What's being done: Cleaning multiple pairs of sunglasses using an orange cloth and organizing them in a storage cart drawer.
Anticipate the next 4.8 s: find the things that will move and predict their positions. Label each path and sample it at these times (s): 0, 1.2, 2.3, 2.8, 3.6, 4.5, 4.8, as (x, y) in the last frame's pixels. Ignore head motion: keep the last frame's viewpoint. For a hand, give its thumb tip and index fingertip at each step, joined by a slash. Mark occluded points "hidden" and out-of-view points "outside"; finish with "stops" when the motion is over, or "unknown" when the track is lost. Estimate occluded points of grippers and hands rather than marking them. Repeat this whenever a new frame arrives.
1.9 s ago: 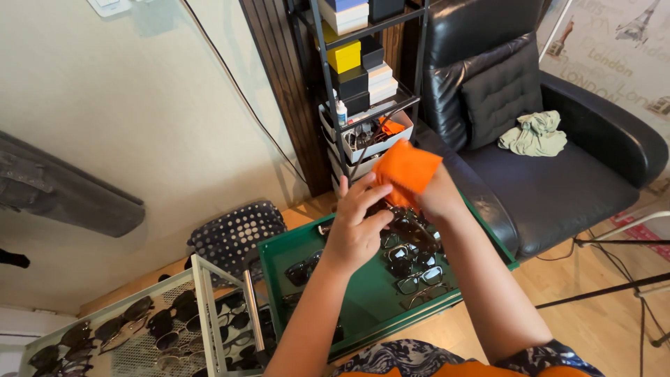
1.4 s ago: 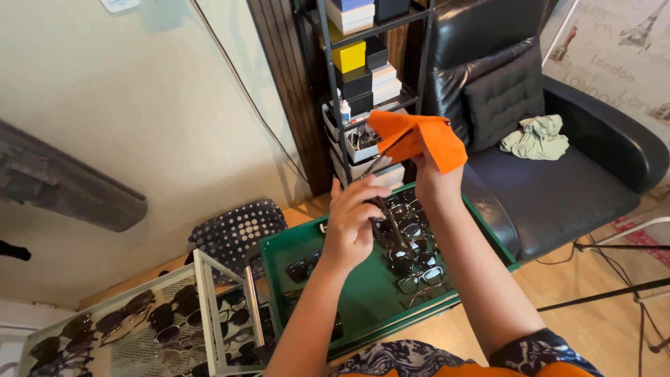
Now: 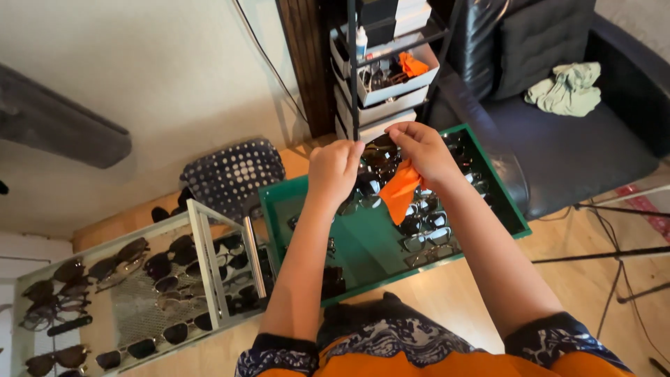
orange cleaning cloth: (401, 191) (388, 241) (351, 237) (344, 225) (347, 230) (385, 182) (448, 154)
thin-framed brown sunglasses: (374, 157) (356, 208) (365, 211) stops
sunglasses with blue gradient lenses: (294, 222) (294, 222) (317, 207) (318, 198) (314, 200) (355, 148) (407, 123)
left hand: (360, 144)/(354, 157) (340, 228)/(334, 222) (311, 218)/(299, 217) (311, 214)/(300, 206) (311, 213)/(296, 203) (284, 163)/(308, 140) (299, 129)/(339, 110)
right hand: (393, 133)/(386, 133) (382, 205)/(384, 201) (338, 208)/(340, 194) (339, 197)/(344, 182) (340, 205)/(346, 188) (441, 110)/(414, 111) (489, 74)/(463, 94)

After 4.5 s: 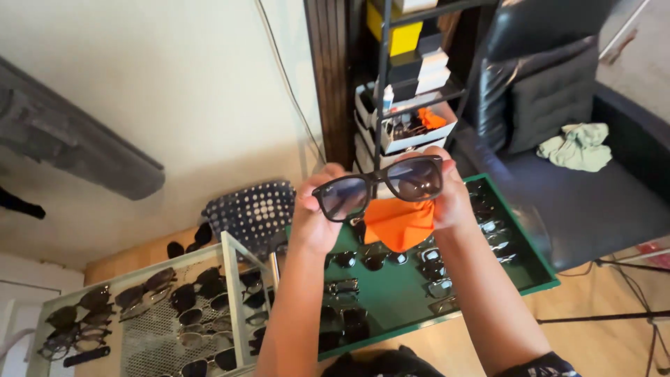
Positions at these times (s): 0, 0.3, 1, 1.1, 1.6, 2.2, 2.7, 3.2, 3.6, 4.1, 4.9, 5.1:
orange cleaning cloth: (399, 222) (458, 198) (438, 177) (417, 194) (435, 173) (464, 192) (452, 165) (443, 183) (502, 165) (474, 190) (455, 174) (436, 194)
sunglasses with blue gradient lenses: (378, 187) (402, 161) (401, 139) (398, 139) (403, 157) (416, 170) (429, 197) (428, 173) (424, 185) (428, 188) (421, 204) (419, 172)
left hand: (310, 200)/(332, 181) (328, 170)/(362, 156) (404, 181)/(384, 151) (402, 179)/(382, 151) (410, 194)/(391, 173) (420, 207)/(401, 177) (446, 224)/(431, 191) (431, 215)/(425, 182) (430, 216)/(417, 187) (432, 226)/(428, 191) (434, 220)/(426, 195) (422, 222)/(409, 195)
right hand: (449, 159)/(425, 159) (491, 131)/(469, 146) (505, 123)/(480, 137) (470, 147)/(433, 158) (456, 158)/(439, 152) (481, 172)/(460, 141) (460, 157)/(452, 147) (452, 177)/(447, 156) (505, 161)/(492, 137) (472, 183)/(463, 158) (463, 170)/(458, 155) (462, 173)/(451, 161)

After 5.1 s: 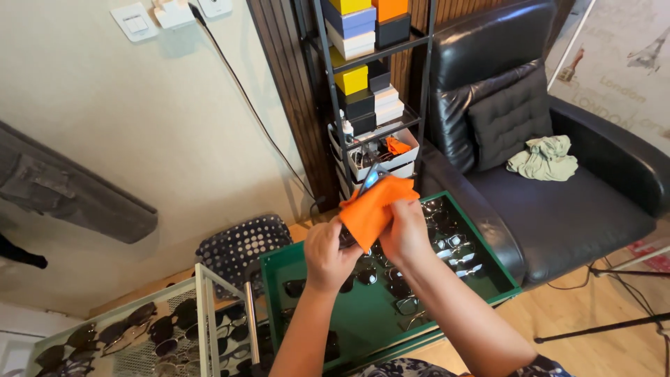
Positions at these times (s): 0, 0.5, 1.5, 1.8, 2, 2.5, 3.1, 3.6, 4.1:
orange cleaning cloth: (375, 208) (375, 215) (393, 219) (370, 206) (367, 210) (366, 210) (365, 221) (374, 224) (372, 220)
sunglasses with blue gradient lenses: (364, 192) (359, 175) (346, 182) (335, 183) (335, 183) (349, 181) (352, 179) (351, 182) (345, 178)
left hand: (367, 235)/(346, 211) (378, 217)/(343, 185) (331, 187)/(352, 188) (329, 190)/(350, 192) (330, 192)/(349, 191) (341, 193)/(362, 189) (350, 198)/(366, 197) (350, 196)/(361, 198) (343, 188)/(358, 188)
right hand: (394, 188)/(385, 179) (365, 212)/(358, 194) (378, 187)/(359, 184) (361, 211)/(361, 201) (365, 212)/(366, 200) (366, 205)/(362, 198) (370, 209)/(366, 199) (373, 216)/(365, 210) (370, 218)/(364, 211)

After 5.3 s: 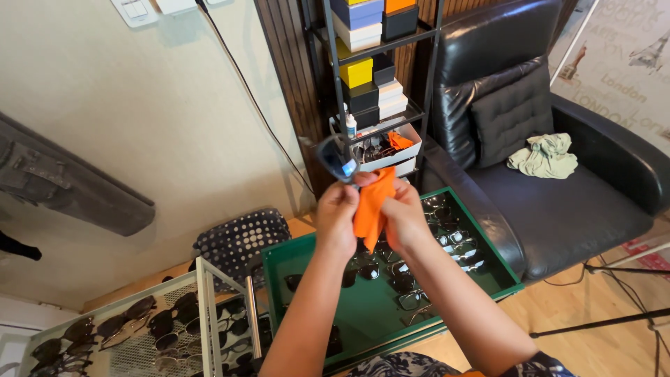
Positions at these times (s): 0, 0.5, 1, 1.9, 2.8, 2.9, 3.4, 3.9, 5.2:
orange cleaning cloth: (374, 206) (384, 214) (378, 213) (401, 192) (394, 224) (395, 227) (399, 232) (395, 254) (390, 300)
sunglasses with blue gradient lenses: (345, 173) (344, 175) (339, 183) (376, 219) (350, 217) (351, 219) (349, 222) (358, 236) (358, 276)
left hand: (345, 186)/(357, 182) (337, 181)/(351, 179) (331, 189)/(344, 190) (359, 219)/(365, 221) (344, 212)/(343, 226) (345, 217)/(342, 229) (336, 212)/(335, 216) (331, 240)/(337, 241) (347, 291)/(340, 288)
right hand: (377, 195)/(371, 187) (380, 203)/(373, 201) (379, 203)/(371, 201) (405, 181)/(391, 176) (385, 186)/(366, 180) (377, 193)/(365, 190) (382, 201)/(370, 203) (386, 224)/(380, 221) (379, 268)/(382, 265)

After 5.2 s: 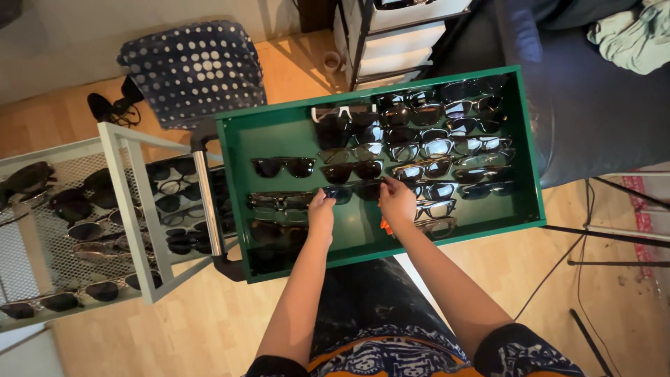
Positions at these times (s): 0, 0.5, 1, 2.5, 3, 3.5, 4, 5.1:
orange cleaning cloth: (385, 225) (370, 218) (333, 214) outside (616, 139) (525, 129) (568, 158) (562, 198)
glossy black sunglasses: (284, 167) (284, 167) (302, 173) (526, 116) (505, 92) (463, 109) (485, 130) (466, 216)
left hand: (332, 198)/(322, 188) (294, 190)/(287, 180) (280, 179)/(266, 164) (370, 123)/(388, 72) (509, 222)/(468, 146) (484, 208)/(447, 150) (492, 228)/(459, 176) (510, 276)/(545, 241)
right hand: (381, 183)/(385, 178) (374, 179)/(373, 174) (320, 183)/(333, 160) outside outside (593, 84)/(572, 84) (644, 150)/(611, 98) (608, 182)/(625, 126)

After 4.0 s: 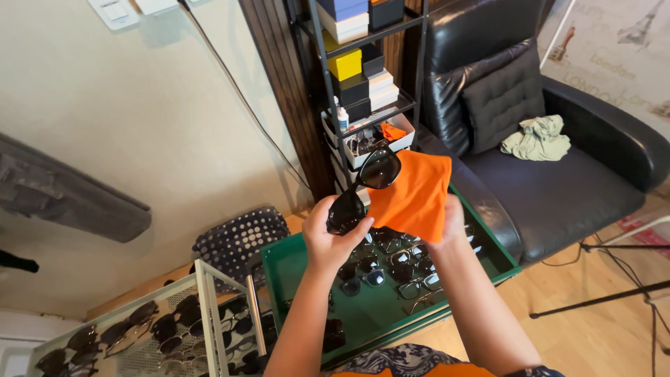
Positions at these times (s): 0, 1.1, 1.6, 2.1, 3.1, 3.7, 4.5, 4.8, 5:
orange cleaning cloth: (412, 195) (388, 200) (416, 183) (376, 199) (374, 201) (377, 205) (377, 215) (382, 212) (367, 222)
glossy black sunglasses: (362, 190) (358, 216) (359, 202) (346, 223) (357, 196) (366, 157) (347, 173) (350, 174) (352, 168)
left hand: (368, 218)/(347, 201) (372, 227)/(356, 200) (359, 223)/(343, 201) (362, 230)/(342, 211) (356, 223)/(334, 207) (382, 221)/(380, 178) (328, 197)/(362, 185) (340, 194)/(361, 192) (339, 193)/(359, 194)
right hand: (434, 182)/(412, 169) (396, 190)/(390, 172) (418, 186)/(409, 167) (385, 189)/(383, 176) (389, 195)/(382, 183) (383, 201)/(376, 181) (389, 208)/(378, 193) (387, 219)/(377, 198) (375, 220)/(371, 202)

